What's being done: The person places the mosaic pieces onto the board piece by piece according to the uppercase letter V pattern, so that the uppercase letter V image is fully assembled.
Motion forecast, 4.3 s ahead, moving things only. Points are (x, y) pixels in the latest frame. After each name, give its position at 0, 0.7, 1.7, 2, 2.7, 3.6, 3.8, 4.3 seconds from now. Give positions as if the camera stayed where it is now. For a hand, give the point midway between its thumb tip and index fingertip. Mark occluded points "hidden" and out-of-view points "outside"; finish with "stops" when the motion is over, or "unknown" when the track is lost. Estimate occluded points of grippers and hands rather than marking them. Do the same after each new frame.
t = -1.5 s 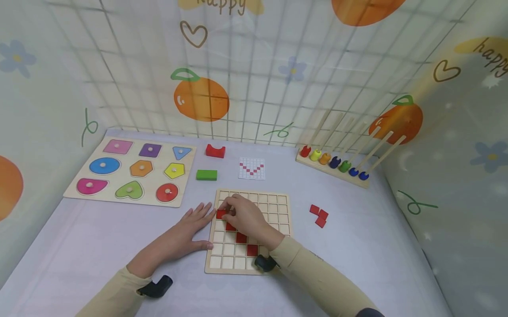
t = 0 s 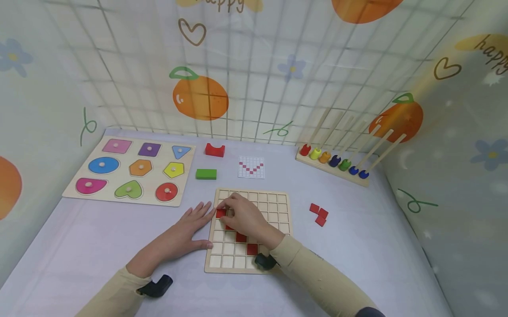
red square mosaic tile: (321, 221) (321, 221) (321, 221) hidden hidden (309, 222) (302, 224) (302, 225)
right hand: (218, 214) (226, 212) (263, 219) (280, 218) (312, 217) (307, 222) (301, 223) (299, 224)

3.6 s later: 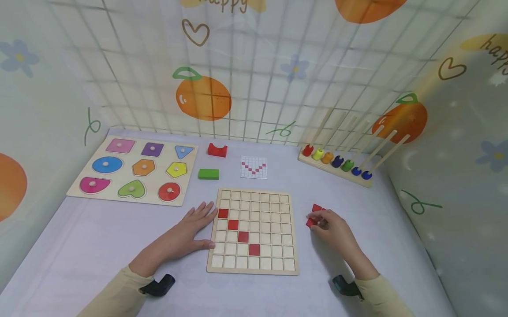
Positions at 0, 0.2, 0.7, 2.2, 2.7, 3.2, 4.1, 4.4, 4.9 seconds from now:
red square mosaic tile: (311, 223) (305, 224) (304, 225) (284, 228) (269, 235) (265, 238) stops
right hand: (309, 222) (303, 224) (301, 225) (282, 227) (268, 234) (263, 237) stops

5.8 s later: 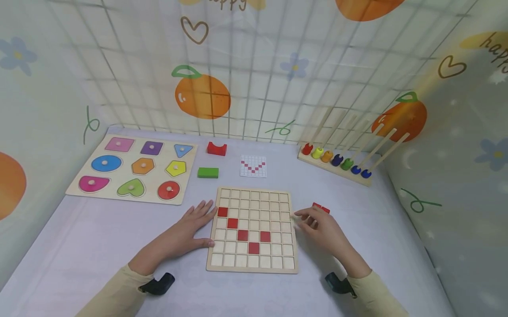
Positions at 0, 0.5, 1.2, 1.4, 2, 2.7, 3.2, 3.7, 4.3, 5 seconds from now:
red square mosaic tile: (317, 206) (317, 206) (315, 207) (315, 207) (316, 208) (315, 208) (312, 208) (306, 212) (292, 218) (279, 226)
right hand: (295, 220) (311, 211) (314, 208) (315, 207) (315, 208) (314, 208) (311, 207) (305, 210) (291, 217) (277, 225)

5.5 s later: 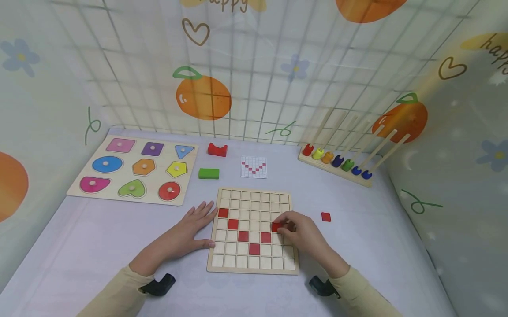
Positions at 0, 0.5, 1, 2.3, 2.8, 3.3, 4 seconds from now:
red square mosaic tile: (326, 217) (326, 217) (326, 217) (326, 217) (326, 217) (326, 216) (314, 219)
right hand: (274, 227) (274, 228) (273, 228) (294, 221) (316, 212) (324, 215) (311, 220)

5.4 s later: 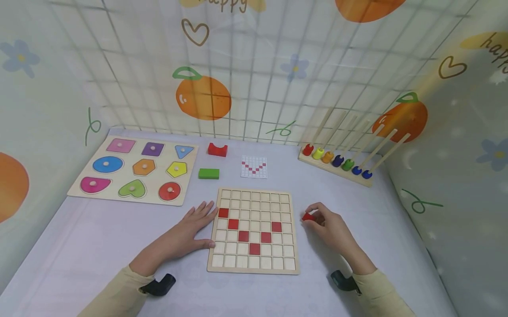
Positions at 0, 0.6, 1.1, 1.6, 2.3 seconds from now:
red square mosaic tile: (307, 217) (293, 216) (288, 217) stops
right hand: (304, 217) (292, 215) (286, 216) stops

